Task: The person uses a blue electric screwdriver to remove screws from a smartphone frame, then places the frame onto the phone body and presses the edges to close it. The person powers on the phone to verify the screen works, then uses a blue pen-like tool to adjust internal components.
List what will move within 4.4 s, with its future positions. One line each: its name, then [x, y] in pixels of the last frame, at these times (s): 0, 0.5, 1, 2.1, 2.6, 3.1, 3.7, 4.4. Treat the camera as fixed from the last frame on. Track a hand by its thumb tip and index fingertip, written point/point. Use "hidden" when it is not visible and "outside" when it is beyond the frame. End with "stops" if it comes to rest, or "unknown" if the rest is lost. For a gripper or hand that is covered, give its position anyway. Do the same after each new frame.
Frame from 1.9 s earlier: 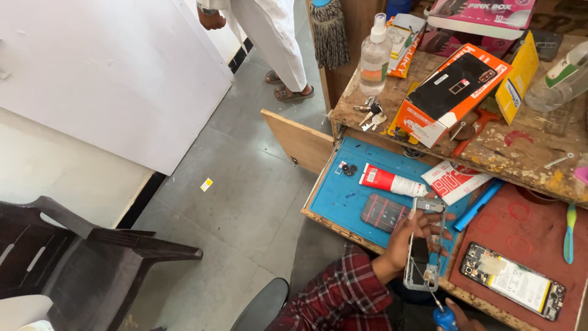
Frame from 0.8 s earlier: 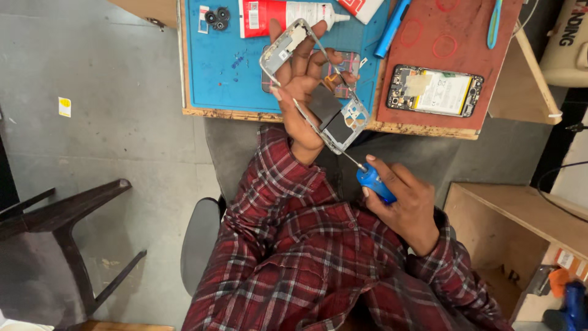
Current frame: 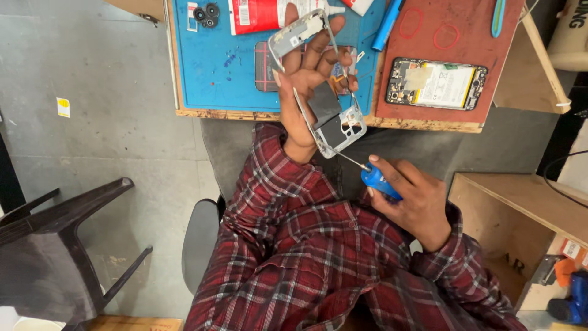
silver smartphone frame: [318, 83] [309, 79] [395, 163] [383, 207] [371, 202] [362, 188] [357, 162] [349, 88]
blue electric screwdriver: [381, 182] [364, 199] [431, 226] [409, 269] [402, 267] [394, 268] [401, 265] [398, 229]
left hand: [275, 79]/[305, 26] [267, 54]/[310, 8] [384, 121]/[432, 112] [377, 174]/[421, 160] [361, 162]/[411, 143] [353, 136]/[412, 122] [342, 85]/[420, 73] outside
right hand: [371, 187]/[372, 157] [360, 202]/[354, 171] [417, 226]/[423, 200] [402, 268]/[403, 249] [394, 264]/[396, 242] [387, 267]/[386, 241] [390, 261]/[393, 226] [388, 232]/[385, 179]

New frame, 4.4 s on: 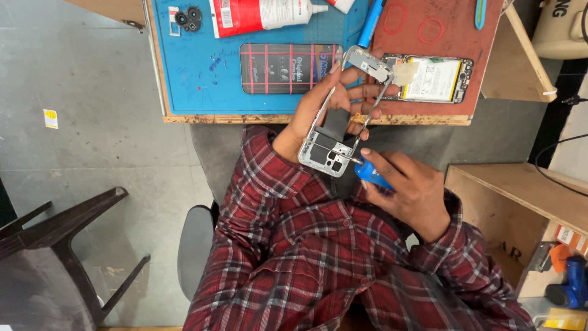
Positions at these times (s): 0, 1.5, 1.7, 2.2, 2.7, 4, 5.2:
silver smartphone frame: [345, 111] [332, 35] [331, 8] outside outside outside outside
blue electric screwdriver: [373, 176] [362, 146] [350, 118] [394, 110] [334, 123] [385, 62] outside
left hand: [334, 64]/[380, 57] outside outside [322, 39]/[322, 8] [277, 35]/[267, 16] outside outside
right hand: [369, 180]/[365, 151] [374, 150]/[350, 119] [360, 125]/[336, 92] [401, 125]/[389, 70] [320, 140]/[331, 82] [409, 38]/[387, 6] outside

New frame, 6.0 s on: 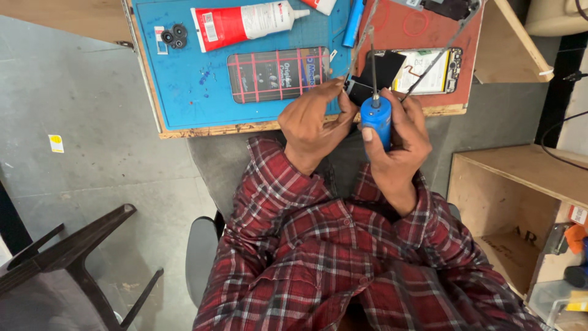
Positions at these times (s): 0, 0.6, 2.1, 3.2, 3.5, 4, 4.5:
silver smartphone frame: [404, 44] [437, 60] [381, 76] [400, 88] [422, 91] [389, 111] [399, 114]
blue electric screwdriver: [376, 122] [410, 131] [357, 147] [371, 149] [392, 154] [360, 169] [370, 169]
left hand: [344, 91]/[339, 85] [374, 125]/[372, 120] [335, 119]/[321, 115] [337, 145]/[331, 144] [339, 165]/[336, 162] [327, 144]/[325, 134] [341, 152]/[334, 149]
right hand: [366, 126]/[388, 95] [401, 128]/[421, 100] [343, 153]/[363, 120] [359, 151]/[383, 124] [389, 152]/[407, 122] [348, 173]/[370, 143] [356, 172]/[381, 147]

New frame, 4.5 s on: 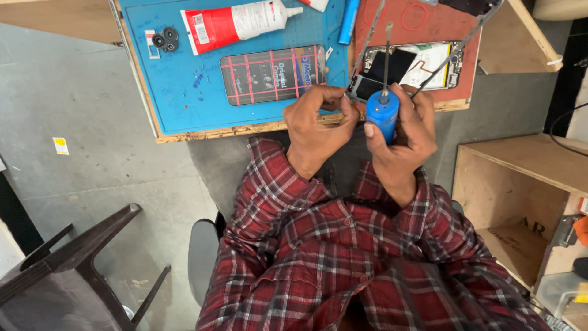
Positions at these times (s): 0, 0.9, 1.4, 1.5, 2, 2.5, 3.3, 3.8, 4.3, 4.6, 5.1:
silver smartphone frame: [417, 42] [425, 53] [420, 66] [422, 59] [428, 46] [431, 33] [423, 42] [412, 55] [440, 38] [435, 48] [396, 65]
blue electric screwdriver: [382, 116] [393, 127] [375, 137] [377, 133] [376, 125] [378, 116] [371, 116] [367, 129] [392, 111] [387, 116] [370, 126]
left hand: [348, 97]/[340, 92] [351, 108]/[348, 93] [349, 102]/[345, 98] [348, 99]/[344, 96] [343, 92]/[337, 90] [342, 89]/[336, 85] [337, 86]/[337, 76] [346, 88]/[336, 94] [353, 89]/[347, 84] [356, 85]/[356, 77] [355, 97]/[343, 95]
right hand: [366, 120]/[395, 88] [390, 126]/[408, 90] [361, 148]/[385, 109] [365, 144]/[388, 104] [366, 136]/[387, 94] [367, 126]/[389, 82] [355, 127]/[386, 88] [352, 138]/[377, 102] [376, 115]/[405, 82] [371, 124]/[399, 90] [352, 134]/[379, 105]

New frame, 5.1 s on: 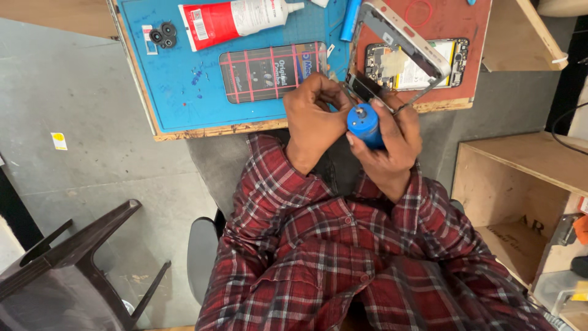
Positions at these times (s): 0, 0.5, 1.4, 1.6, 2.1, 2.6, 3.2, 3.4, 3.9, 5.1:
silver smartphone frame: [393, 63] [416, 33] [393, 47] [367, 53] [384, 17] outside outside outside outside [371, 9]
blue electric screwdriver: [366, 125] [380, 101] [355, 119] [338, 125] [350, 86] [361, 77] [401, 69] [405, 71] [386, 83] [373, 95]
left hand: [351, 95]/[338, 93] [337, 93]/[327, 90] [331, 89]/[330, 86] [332, 80]/[320, 83] [327, 66]/[312, 61] [324, 75]/[316, 65] [337, 81]/[336, 95] [353, 84]/[349, 88] [337, 79]/[345, 67] [333, 86]/[331, 83]
right hand: [347, 134]/[375, 104] [364, 106]/[392, 76] [344, 127]/[366, 91] [324, 131]/[347, 98] [333, 91]/[362, 57] [351, 69]/[374, 33] [409, 50]/[418, 19] [416, 51]/[416, 23] [396, 67]/[389, 36] [380, 82]/[376, 50]

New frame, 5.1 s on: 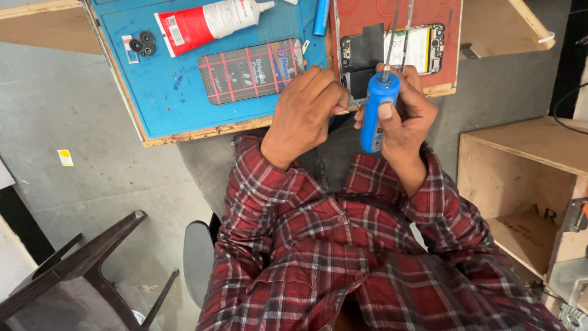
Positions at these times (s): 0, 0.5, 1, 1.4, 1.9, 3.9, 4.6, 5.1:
silver smartphone frame: [372, 32] [394, 26] [363, 33] [405, 19] [407, 22] [230, 59] [242, 70] [323, 105]
blue electric screwdriver: [379, 111] [393, 103] [368, 111] [400, 93] [404, 100] hidden hidden hidden
left hand: [340, 105]/[338, 103] [349, 104]/[350, 90] [326, 105]/[335, 96] [349, 122]/[345, 118] [353, 107]/[343, 101] [153, 81]/[169, 75] [169, 89]/[184, 83] [287, 93]/[291, 89]
right hand: [385, 101]/[378, 68] [401, 93]/[388, 63] [369, 107]/[367, 71] [402, 84]/[401, 56] [415, 95]/[403, 61] unknown

